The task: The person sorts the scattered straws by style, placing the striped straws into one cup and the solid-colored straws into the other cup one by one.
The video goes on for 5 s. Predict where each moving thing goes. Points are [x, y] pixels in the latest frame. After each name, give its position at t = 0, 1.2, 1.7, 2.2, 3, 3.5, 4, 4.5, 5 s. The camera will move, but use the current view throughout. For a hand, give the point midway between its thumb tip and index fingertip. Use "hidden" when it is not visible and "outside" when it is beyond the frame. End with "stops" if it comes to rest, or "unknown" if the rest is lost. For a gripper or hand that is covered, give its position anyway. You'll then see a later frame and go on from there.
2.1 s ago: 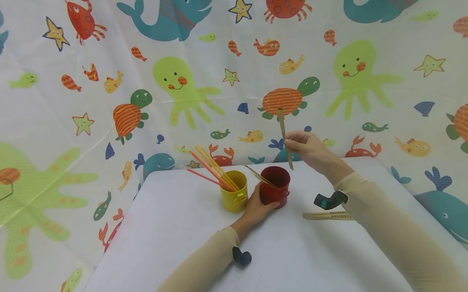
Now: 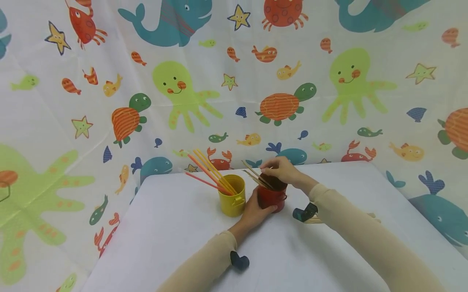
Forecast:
flat wooden stick: [333, 214] [333, 214] [333, 214] [333, 215] [334, 209] [326, 188] [315, 174] [307, 164] [297, 155]
right hand: [257, 170] [302, 188] [321, 208] [329, 216] [330, 211] [322, 189] [310, 175] [304, 166] [292, 158]

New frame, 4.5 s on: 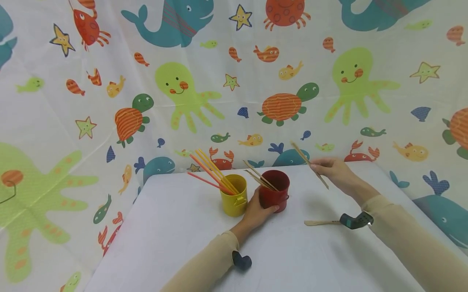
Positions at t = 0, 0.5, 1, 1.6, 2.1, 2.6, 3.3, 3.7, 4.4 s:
flat wooden stick: [310, 165] [299, 156] [285, 147] [272, 145] [269, 157] [262, 162] [260, 171] stops
right hand: [306, 167] [294, 159] [281, 151] [269, 148] [264, 157] [259, 164] [258, 166] [262, 163] [276, 164]

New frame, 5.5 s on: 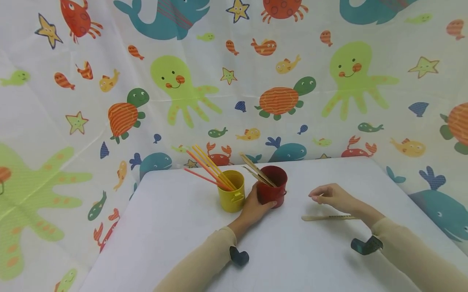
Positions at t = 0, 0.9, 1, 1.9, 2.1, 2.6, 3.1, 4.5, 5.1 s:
flat wooden stick: [339, 217] [339, 218] [338, 217] [338, 218] [338, 215] [334, 197] [323, 181] [283, 138] [270, 146]
right hand: [308, 198] [328, 218] [328, 219] [328, 219] [328, 218] [323, 197] [315, 180] [279, 138] [265, 145]

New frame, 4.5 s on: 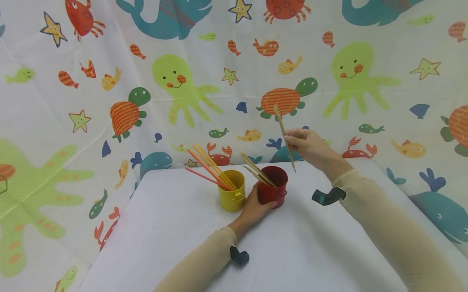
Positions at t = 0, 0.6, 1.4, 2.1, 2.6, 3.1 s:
flat wooden stick: [285, 138] [271, 146] [264, 161] [261, 164] stops
right hand: [281, 138] [266, 145] [258, 161] stops

